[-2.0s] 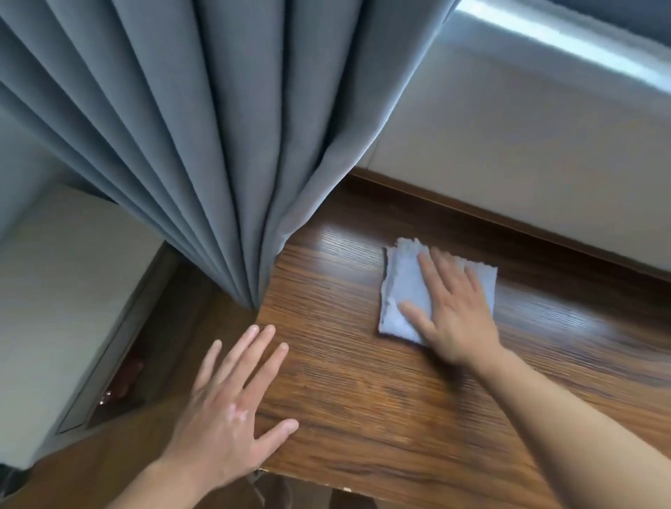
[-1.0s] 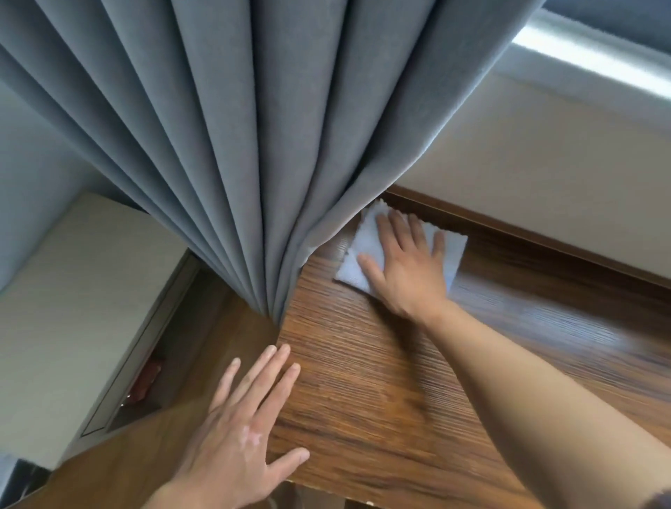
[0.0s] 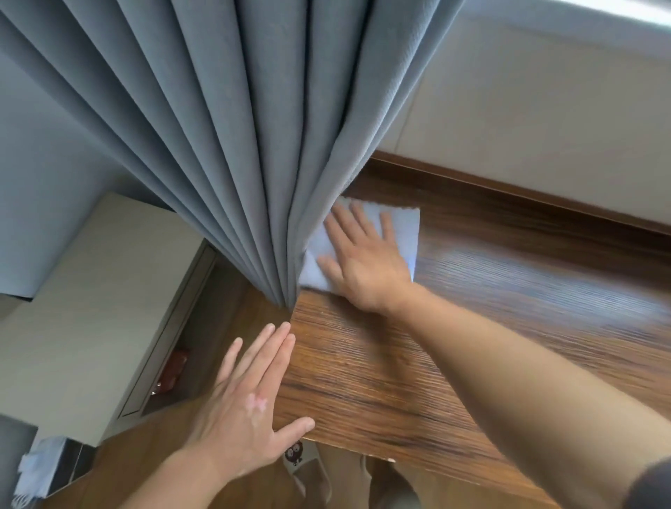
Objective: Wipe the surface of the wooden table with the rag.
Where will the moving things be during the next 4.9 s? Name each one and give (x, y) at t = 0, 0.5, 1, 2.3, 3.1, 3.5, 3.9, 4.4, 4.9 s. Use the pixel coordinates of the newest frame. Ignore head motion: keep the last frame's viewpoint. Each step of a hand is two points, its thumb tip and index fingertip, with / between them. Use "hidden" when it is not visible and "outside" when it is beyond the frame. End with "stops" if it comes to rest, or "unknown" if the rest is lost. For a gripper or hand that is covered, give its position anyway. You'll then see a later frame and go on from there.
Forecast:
light blue rag: (360, 248) (411, 256) (434, 362) (393, 420) (479, 411) (518, 371) (629, 384) (548, 281) (523, 313)
left hand: (315, 422)/(291, 336) (305, 425)/(285, 340) (285, 439)/(272, 342) (347, 374)/(354, 316) (409, 326)/(399, 278) (407, 303)/(399, 267) (413, 298)/(402, 266) (433, 285)/(418, 250) (425, 272)/(412, 239)
right hand: (322, 254)/(329, 214) (373, 251)/(391, 217) (393, 375)/(398, 323) (348, 417)/(380, 367) (431, 405)/(464, 362) (479, 369)/(498, 326) (584, 356)/(618, 341) (507, 285)/(521, 246) (482, 306)/(505, 272)

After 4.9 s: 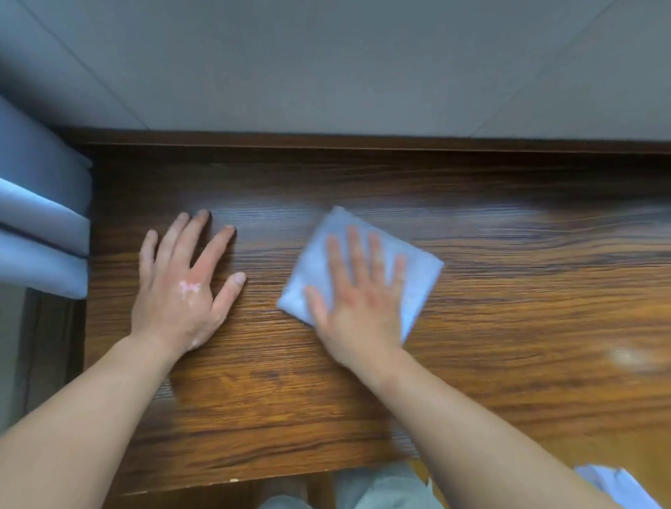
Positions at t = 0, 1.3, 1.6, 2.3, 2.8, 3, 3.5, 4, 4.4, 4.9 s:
light blue rag: (360, 282) (532, 225) (648, 224) (622, 236) (478, 367) (618, 302) (421, 398) (581, 370) (431, 416) (561, 383)
left hand: (237, 272)/(223, 230) (376, 247)/(355, 202) (396, 247)/(373, 204) (395, 247)/(375, 201) (397, 246)/(378, 201) (396, 246)/(377, 201) (399, 248)/(380, 202) (396, 247)/(377, 201) (399, 248)/(380, 203) (438, 252)/(421, 206)
right hand: (314, 288)/(338, 239) (491, 232)/(515, 192) (623, 188)/(663, 193) (595, 208)/(636, 199) (446, 379)/(455, 329) (584, 287)/(620, 266) (388, 412)/(405, 360) (559, 333)/(600, 339) (403, 428)/(426, 380) (525, 358)/(572, 347)

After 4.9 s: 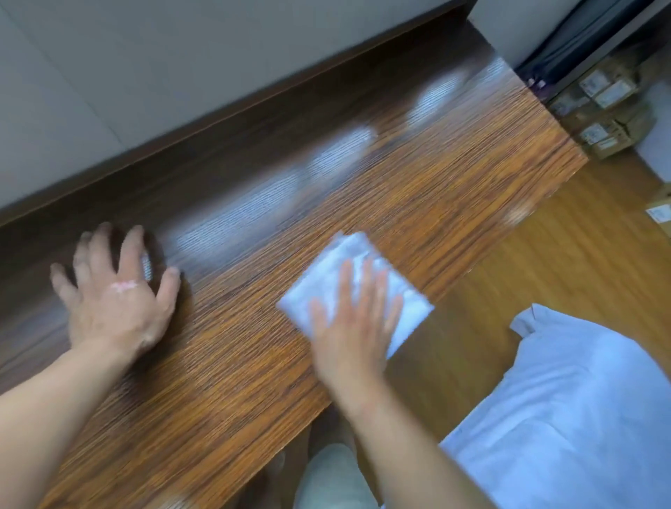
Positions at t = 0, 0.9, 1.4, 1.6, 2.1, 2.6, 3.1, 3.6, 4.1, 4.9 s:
light blue rag: (355, 302) (432, 184) (318, 264) (362, 162) (306, 225) (247, 185) (424, 81) (366, 252) (452, 102) (486, 144)
left hand: (173, 267)/(137, 235) (216, 231)/(180, 203) (220, 233)/(185, 202) (216, 233)/(183, 203) (215, 228)/(175, 202) (208, 216)/(166, 200) (268, 184)/(245, 164) (319, 144)/(297, 128) stops
right hand: (317, 303)/(349, 267) (399, 171)/(426, 156) (287, 287)/(291, 236) (331, 164)/(348, 132) (272, 242)/(282, 199) (225, 207)/(211, 166) (395, 69)/(414, 55) (345, 279)/(337, 228) (429, 92)/(444, 76) (463, 136)/(476, 122)

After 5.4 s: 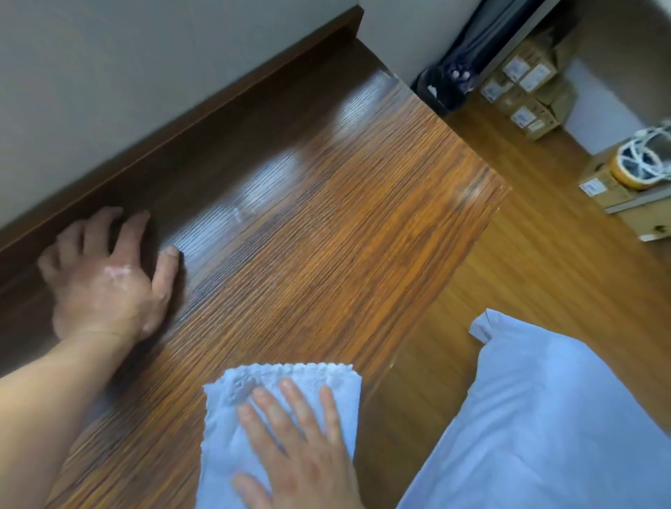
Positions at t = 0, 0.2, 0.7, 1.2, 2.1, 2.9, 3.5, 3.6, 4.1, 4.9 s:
light blue rag: (280, 441) (341, 371) (449, 222) (297, 254) (313, 126) (333, 152) (350, 111) (340, 173) (394, 107) (365, 231)
left hand: (170, 245)/(137, 218) (170, 246)/(137, 218) (171, 251)/(136, 223) (179, 255)/(141, 224) (185, 261)/(143, 234) (254, 204)/(224, 178) (253, 204)/(221, 179) (253, 204)/(222, 179) (253, 200)/(220, 175) (253, 201)/(219, 170)
right hand: (241, 467)/(250, 403) (307, 389)/(315, 333) (420, 213)/(440, 191) (274, 285)/(259, 233) (284, 135)/(287, 105) (304, 172)/(307, 125) (311, 109)/(328, 77) (302, 185)/(315, 143) (364, 105)/(380, 74) (331, 248)/(348, 199)

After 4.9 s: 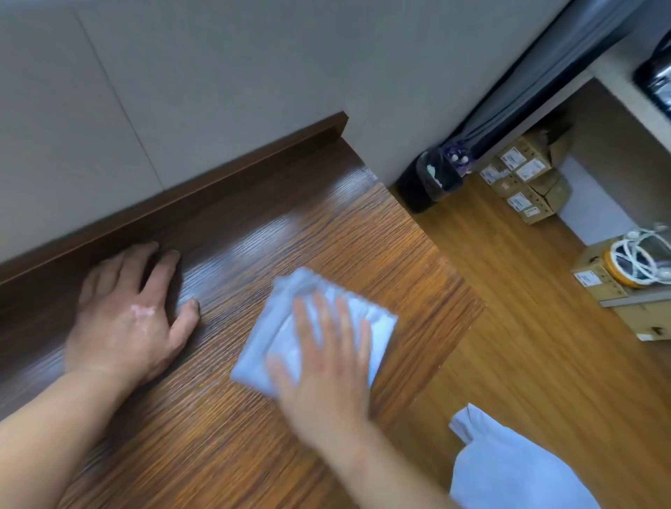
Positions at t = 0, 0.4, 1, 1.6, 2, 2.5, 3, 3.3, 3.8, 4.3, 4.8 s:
light blue rag: (315, 344) (399, 290) (277, 471) (452, 292) outside (366, 238) outside (270, 390) (213, 272) outside outside
left hand: (192, 300)/(167, 259) (194, 296)/(169, 255) (197, 298)/(172, 258) (220, 320)/(205, 277) (203, 335)/(187, 287) outside outside outside outside outside unknown
right hand: (273, 361)/(302, 305) (366, 291)/(389, 255) (234, 484)/(260, 417) (426, 284)/(446, 260) outside/(205, 502) (329, 228)/(355, 205) outside (234, 426)/(249, 360) (151, 267)/(192, 228) outside outside

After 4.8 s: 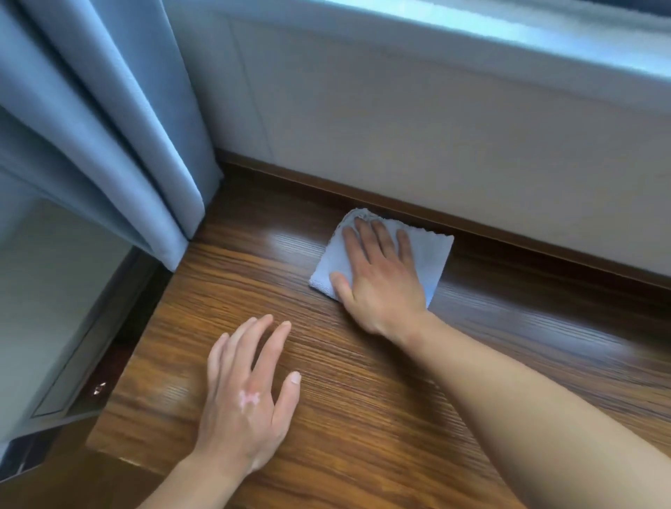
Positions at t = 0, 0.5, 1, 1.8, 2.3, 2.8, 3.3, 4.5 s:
light blue rag: (383, 264) (261, 229) (313, 327) (607, 403) outside outside outside (510, 502)
left hand: (292, 372)/(286, 327) (223, 398)/(218, 346) (302, 385)/(291, 326) (577, 416)/(554, 345) outside outside outside outside/(499, 428)
right hand: (337, 269)/(349, 226) (214, 242)/(225, 200) (270, 358)/(270, 303) (609, 432)/(635, 369) outside outside outside outside/(525, 488)

